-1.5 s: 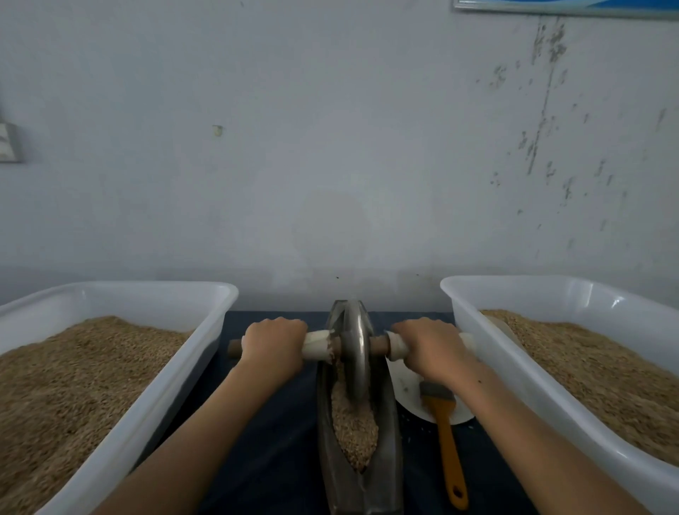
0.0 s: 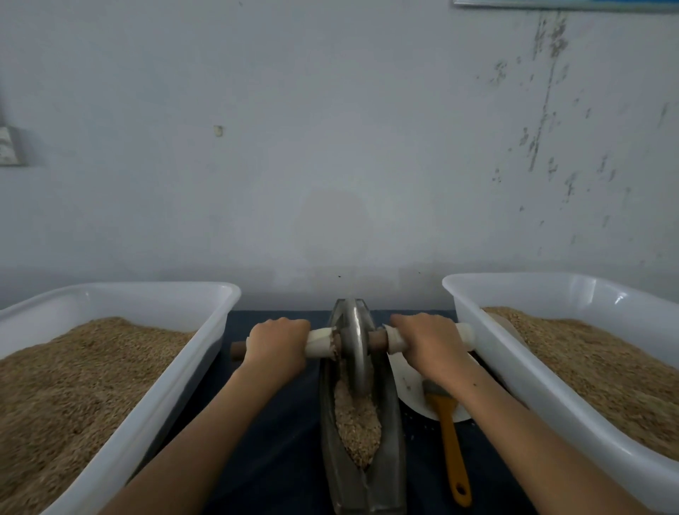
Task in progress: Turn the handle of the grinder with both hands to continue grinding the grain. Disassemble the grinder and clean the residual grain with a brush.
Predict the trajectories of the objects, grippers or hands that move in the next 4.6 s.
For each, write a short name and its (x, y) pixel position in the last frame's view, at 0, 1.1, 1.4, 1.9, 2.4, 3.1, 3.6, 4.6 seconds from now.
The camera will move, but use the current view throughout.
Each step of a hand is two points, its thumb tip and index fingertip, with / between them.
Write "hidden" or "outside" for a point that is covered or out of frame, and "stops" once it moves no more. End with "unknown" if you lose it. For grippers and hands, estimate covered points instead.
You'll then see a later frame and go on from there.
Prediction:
metal grinding wheel with white handles: (356, 343) (358, 361) (359, 345) (358, 362) (354, 349) (354, 321) (340, 304) (264, 338)
left hand: (303, 344)/(303, 329) (299, 384)/(296, 356) (302, 347)/(301, 332) (298, 380)/(294, 351) (302, 354)/(300, 341) (312, 362)/(305, 354) (327, 380)/(319, 368) (283, 389)/(271, 401)
right hand: (403, 335)/(396, 336) (418, 377)/(407, 364) (407, 346)/(399, 344) (414, 375)/(403, 362) (403, 341)/(396, 342) (413, 302)/(396, 290) (385, 267)/(363, 250) (267, 298)/(277, 272)

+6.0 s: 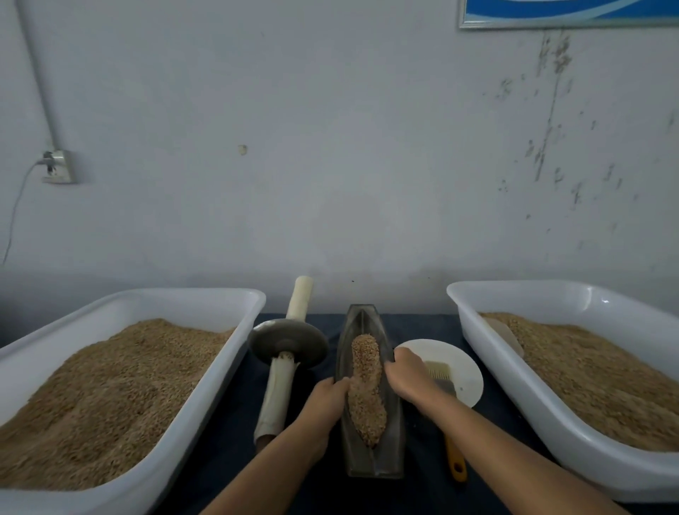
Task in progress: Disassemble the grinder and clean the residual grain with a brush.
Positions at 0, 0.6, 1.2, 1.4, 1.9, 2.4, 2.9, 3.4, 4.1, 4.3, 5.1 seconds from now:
boat-shaped metal grinding trough: (367, 388) (371, 360) (371, 352) (369, 346) (366, 359) (329, 295) (189, 282) (181, 310) (182, 313) (183, 314) (174, 311)
orange-handled brush: (450, 425) (450, 425) (450, 425) (445, 418) (455, 387) (377, 271) (220, 258) (173, 278) (184, 287) (182, 294) (178, 310)
left hand: (351, 378)/(366, 386) (366, 341)/(380, 356) (361, 334)/(380, 351) (358, 329)/(374, 345) (358, 341)/(375, 357) (315, 280)/(334, 296) (175, 262)/(200, 280) (164, 291)/(191, 309) (167, 293)/(188, 305) (167, 292)/(184, 305) (159, 293)/(160, 286)
right hand: (385, 359)/(384, 366) (392, 338)/(394, 342) (430, 366)/(454, 343) (439, 400)/(449, 353) (451, 389)/(451, 354) (377, 270)/(373, 260) (235, 262)/(234, 250) (214, 282)/(189, 280) (210, 267)/(205, 283) (205, 274)/(200, 291) (201, 283)/(195, 308)

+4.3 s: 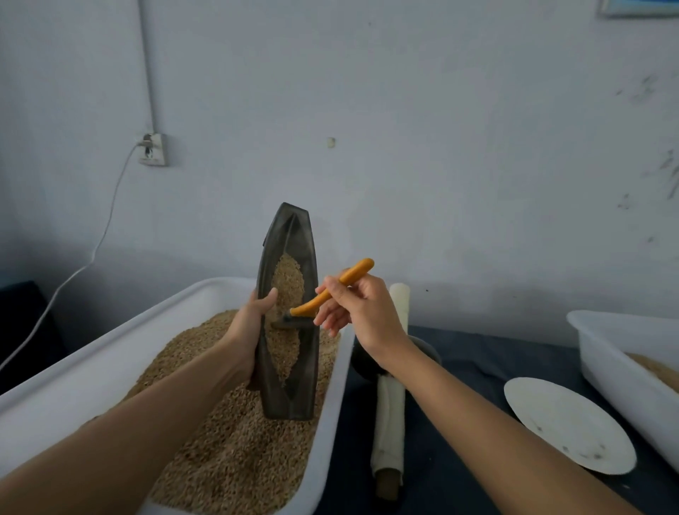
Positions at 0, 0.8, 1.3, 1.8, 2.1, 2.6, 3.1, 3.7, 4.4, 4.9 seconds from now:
boat-shaped metal grinding trough: (287, 312) (279, 308) (278, 308) (280, 312) (282, 311) (283, 313) (283, 316) (285, 313) (274, 299) (273, 297)
orange-handled brush: (321, 298) (323, 317) (322, 325) (308, 265) (318, 267) (313, 284) (301, 276) (314, 298) (312, 318) (310, 285)
left hand: (277, 289)/(285, 302) (268, 288)/(264, 279) (268, 289)/(263, 274) (269, 291)/(268, 279) (271, 288)/(269, 278) (273, 288)/(273, 280) (275, 290)/(275, 286) (276, 284)/(272, 271) (264, 276)/(254, 258) (266, 276)/(253, 255)
right hand: (331, 276)/(320, 293) (330, 286)/(320, 313) (335, 298)/(324, 317) (317, 251)/(308, 263) (330, 240)/(320, 261) (319, 258)/(312, 274) (305, 259)/(301, 275) (324, 276)/(314, 291) (320, 294)/(311, 310) (315, 260)/(310, 281)

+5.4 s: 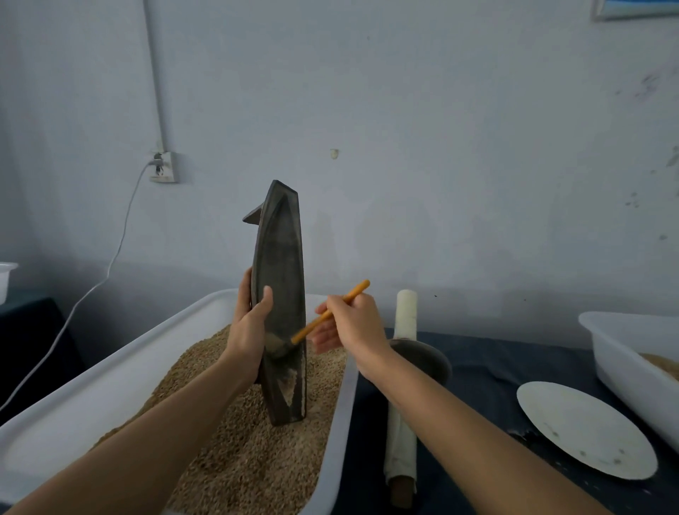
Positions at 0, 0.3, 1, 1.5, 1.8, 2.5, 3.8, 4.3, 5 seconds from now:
boat-shaped metal grinding trough: (279, 303) (276, 295) (276, 287) (269, 287) (267, 286) (277, 290) (289, 303) (276, 300) (278, 298)
orange-handled brush: (317, 321) (322, 312) (336, 330) (344, 330) (326, 285) (327, 341) (320, 240) (332, 346) (350, 296)
left hand: (270, 284)/(254, 264) (265, 280)/(249, 257) (268, 278)/(248, 249) (258, 277)/(240, 251) (253, 275)/(242, 254) (266, 279)/(250, 253) (278, 283)/(272, 264) (264, 282)/(251, 263) (260, 278)/(255, 264)
right hand: (326, 298)/(315, 313) (333, 286)/(322, 304) (351, 300)/(339, 324) (362, 301)/(348, 321) (341, 277)/(325, 283) (337, 306)/(328, 329) (325, 231)/(317, 238) (341, 316)/(331, 337) (369, 287)/(358, 295)

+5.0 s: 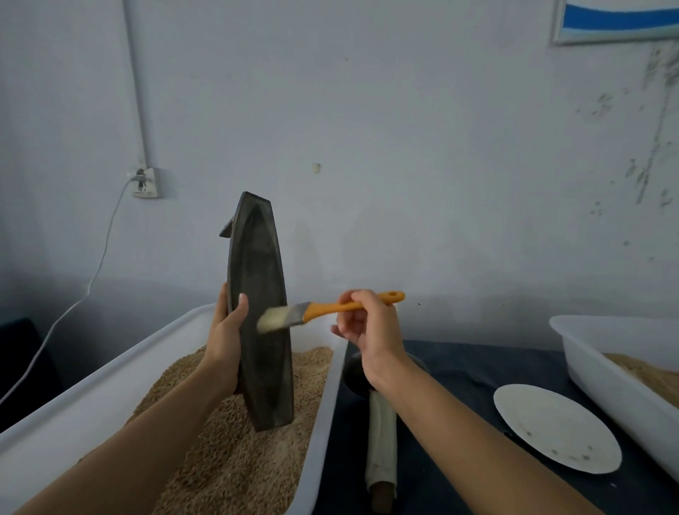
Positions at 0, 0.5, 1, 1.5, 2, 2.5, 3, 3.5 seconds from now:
boat-shaped metal grinding trough: (260, 311) (287, 318) (423, 312) (504, 438) (483, 445) stops
orange-handled brush: (330, 308) (329, 305) (470, 298) (560, 423) (543, 434) (542, 429) (601, 460) (605, 492)
left hand: (242, 292)/(237, 279) (273, 292)/(298, 322) (405, 285)/(434, 315) (481, 404)/(520, 442) (461, 413)/(475, 437) (452, 424)/(437, 414) (456, 416)/(442, 396) (456, 418)/(442, 396)
right hand: (347, 298)/(336, 307) (321, 288)/(312, 295) (455, 291)/(441, 291) (539, 412)/(522, 409) (526, 420)/(508, 426) (565, 410)/(546, 425) outside/(595, 468) outside/(593, 494)

